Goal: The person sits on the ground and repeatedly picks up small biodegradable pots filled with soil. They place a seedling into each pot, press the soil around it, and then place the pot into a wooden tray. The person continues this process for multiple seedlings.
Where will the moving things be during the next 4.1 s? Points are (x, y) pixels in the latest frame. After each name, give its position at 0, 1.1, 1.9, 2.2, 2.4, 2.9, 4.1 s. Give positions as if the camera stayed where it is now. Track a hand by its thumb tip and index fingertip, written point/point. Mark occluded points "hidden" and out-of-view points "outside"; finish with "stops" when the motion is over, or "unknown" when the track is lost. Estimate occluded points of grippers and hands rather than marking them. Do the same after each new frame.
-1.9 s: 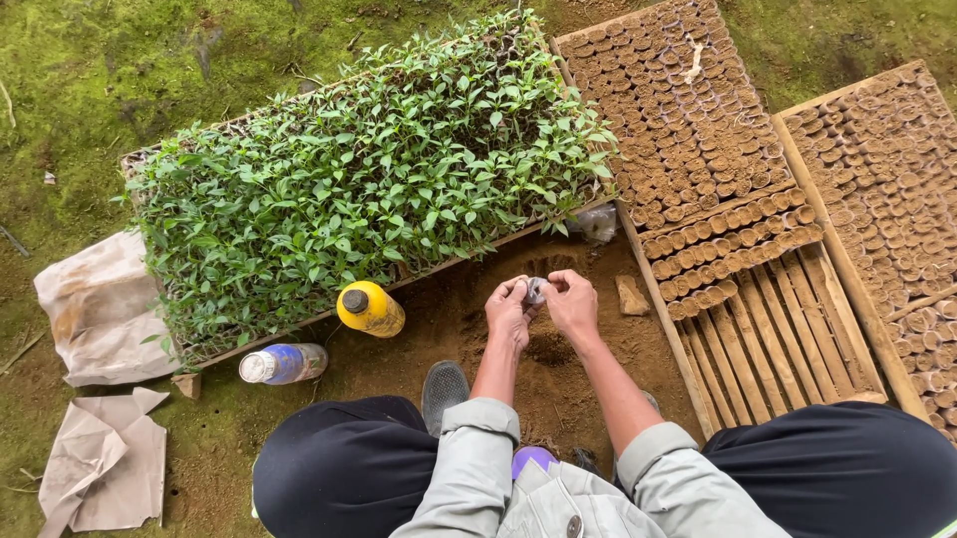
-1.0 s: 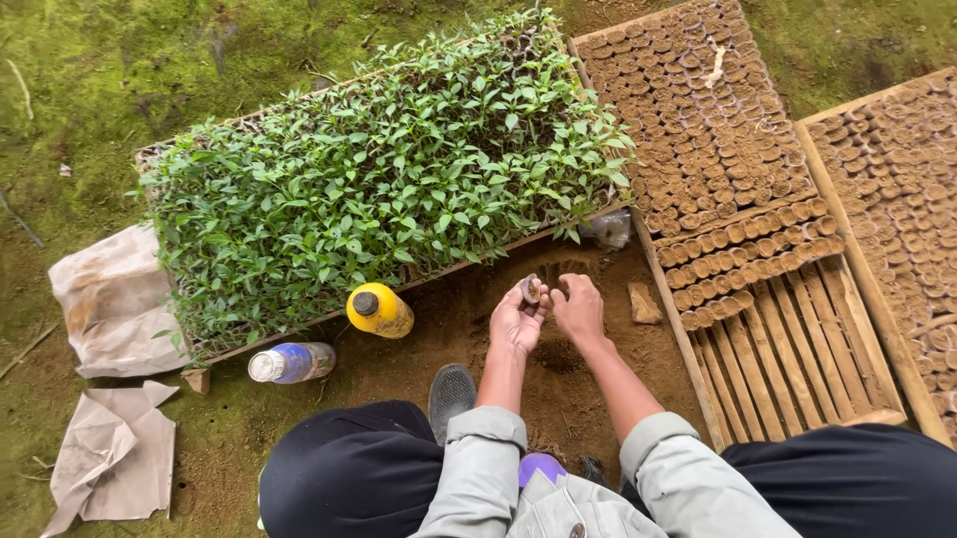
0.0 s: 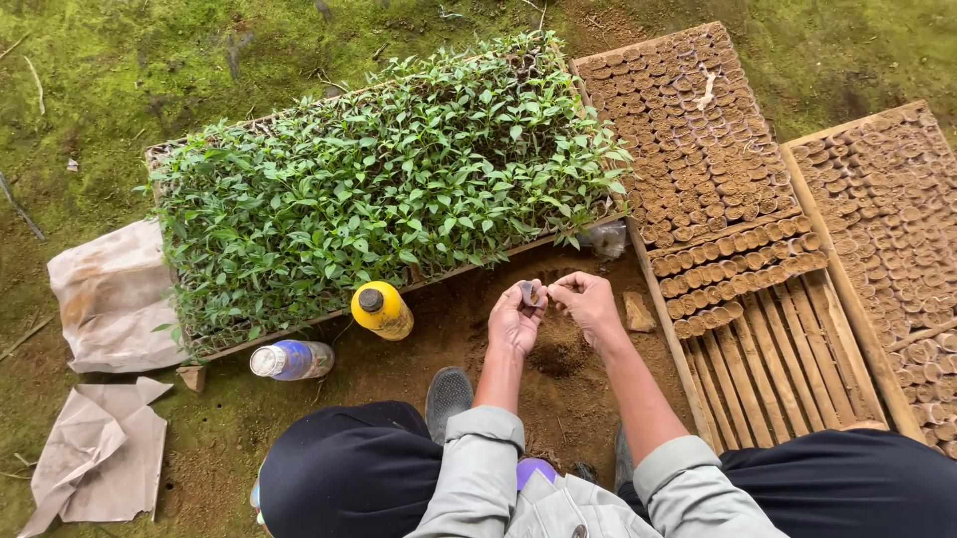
right hand: (552, 291)/(554, 287) (552, 293)/(542, 282) (555, 296)/(539, 288) (541, 303)/(532, 290) (536, 307)/(529, 301) (537, 293)/(534, 290) (566, 289)/(566, 279)

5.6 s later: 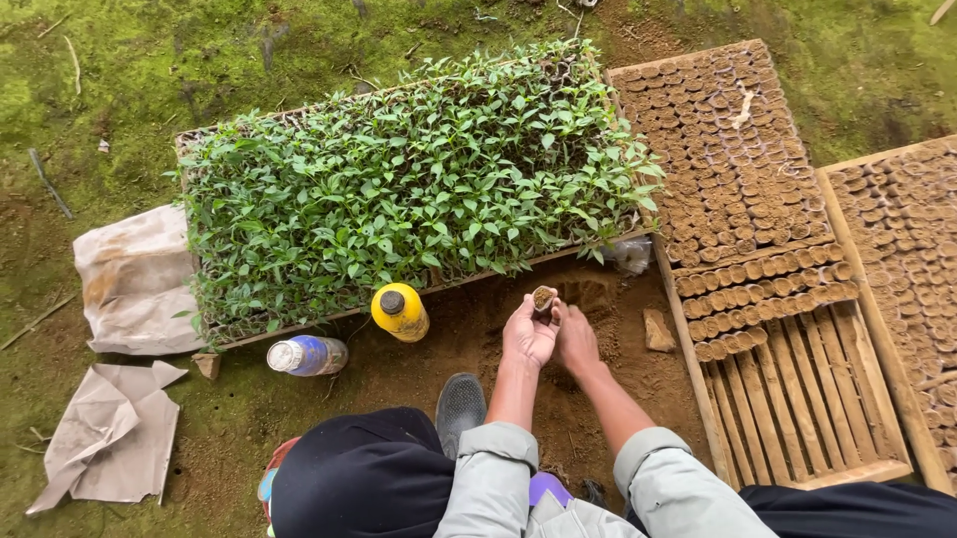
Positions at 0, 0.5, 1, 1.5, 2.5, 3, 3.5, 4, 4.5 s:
right hand: (557, 313)/(558, 309) (563, 325)/(558, 326) (572, 296)/(569, 288) (566, 300)/(559, 290) (566, 305)/(566, 286) (548, 313)/(547, 303) (571, 316)/(568, 320) (556, 337)/(554, 319) (573, 321)/(576, 312)

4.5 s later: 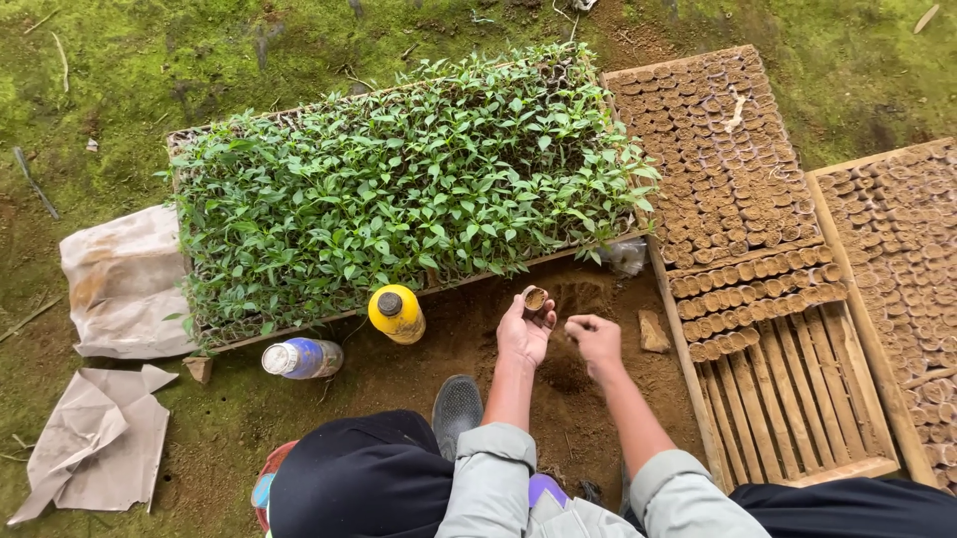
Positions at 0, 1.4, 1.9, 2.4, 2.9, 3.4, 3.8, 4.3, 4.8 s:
right hand: (567, 326)/(570, 317) (571, 332)/(578, 323) (540, 292)/(548, 286) (540, 289)/(543, 283) (551, 304)/(558, 300) (553, 340)/(545, 338) (557, 294)/(556, 284) (548, 294)/(538, 288) (539, 291)/(549, 283)

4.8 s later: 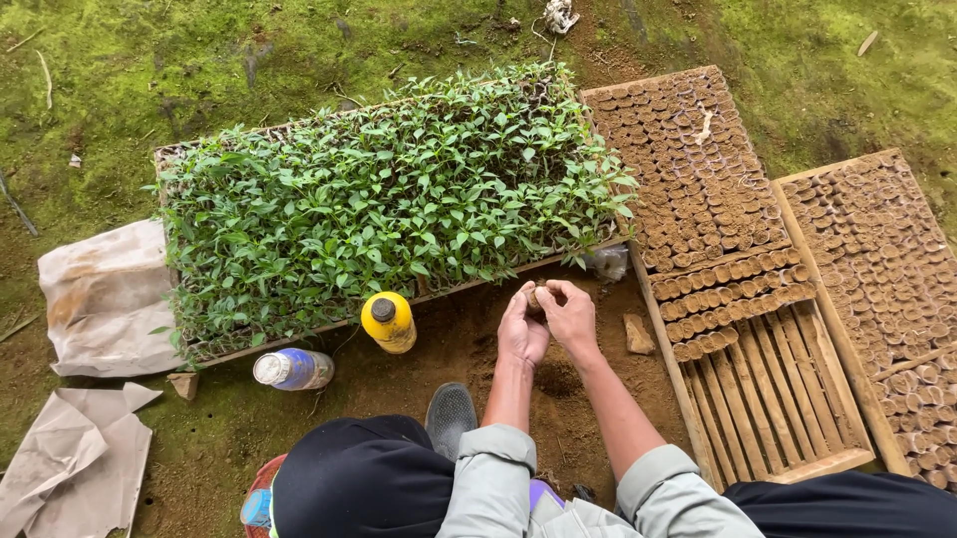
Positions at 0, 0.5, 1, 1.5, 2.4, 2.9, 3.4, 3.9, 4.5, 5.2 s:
small soil-filled plastic pot: (535, 296) (537, 298) (528, 302) (533, 301) (547, 299) (549, 310) (625, 322) (758, 341) (743, 333) (742, 335)
left hand: (518, 291)/(529, 281) (520, 289)/(531, 280) (508, 293)/(520, 285) (514, 291)/(518, 286) (529, 291)/(536, 285) (557, 300)/(561, 296) (638, 323)/(626, 317) (713, 360)/(698, 350) (715, 360)/(700, 351) (702, 354)/(687, 350)
right hand: (535, 291)/(544, 283) (535, 289)/(549, 283) (541, 329)/(552, 315) (550, 310)/(550, 302) (541, 295)/(554, 289) (550, 309)/(552, 299) (647, 321)/(651, 313) (784, 331)/(792, 325) (766, 324)/(769, 319) (766, 324)/(770, 321)

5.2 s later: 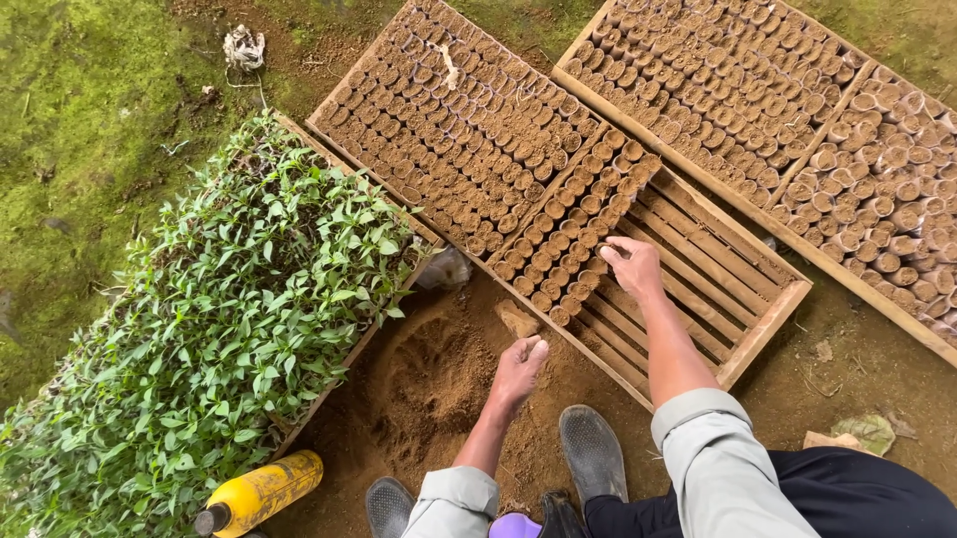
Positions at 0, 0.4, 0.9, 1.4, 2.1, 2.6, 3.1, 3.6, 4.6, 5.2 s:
small empty translucent plastic sleeve: hidden hidden hidden hidden hidden (389, 383) (395, 369) (381, 382) (406, 434) (415, 442)
small empty translucent plastic sleeve: hidden hidden hidden hidden hidden (399, 378) (408, 331) (444, 293) (430, 354) (430, 354)
left hand: (544, 346)/(539, 338) (534, 352)/(532, 345) (460, 377)/(463, 373) (405, 384)/(416, 388) (387, 400)/(396, 399) (388, 392)/(387, 384) (394, 373)/(397, 369) (380, 387)/(384, 384) (410, 434)/(414, 439) (402, 455)/(400, 450)
right hand: (604, 251)/(608, 241) (601, 253)/(611, 243) (504, 316)/(503, 311) (438, 298)/(443, 289) (419, 315)/(420, 313) (398, 392)/(404, 386) (421, 341)/(423, 339) (458, 301)/(460, 305) (404, 432)/(400, 417) (422, 441)/(416, 432)

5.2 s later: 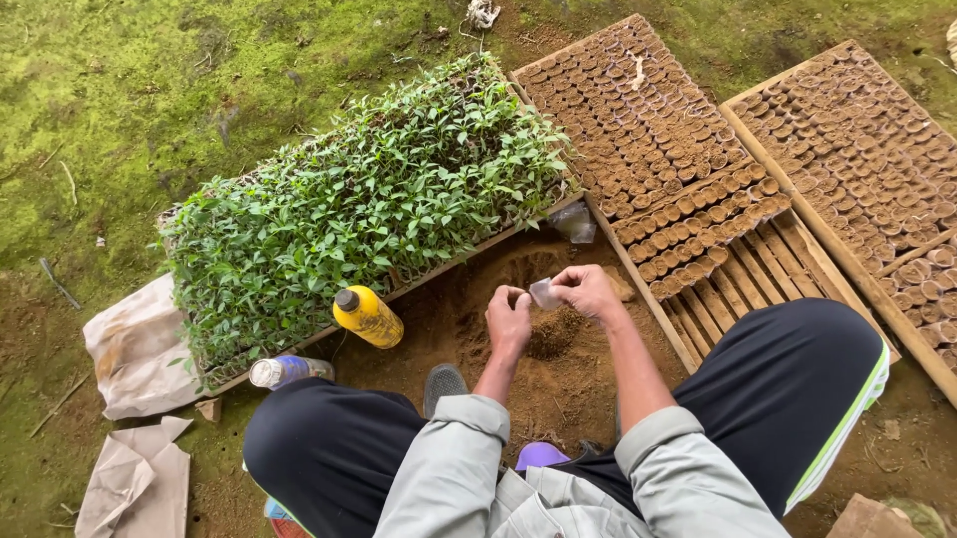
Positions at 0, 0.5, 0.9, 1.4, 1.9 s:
small empty translucent plastic sleeve: (544, 293) (554, 279) (552, 276) (531, 286) (511, 287)
left hand: (530, 299)/(528, 296) (553, 298)/(541, 272) (549, 286)/(548, 281) (525, 289)/(527, 293) (504, 293)/(506, 295)
right hand: (551, 294)/(549, 285) (556, 285)/(554, 278) (554, 284)/(548, 282) (541, 289)/(540, 287) (523, 318)/(543, 307)

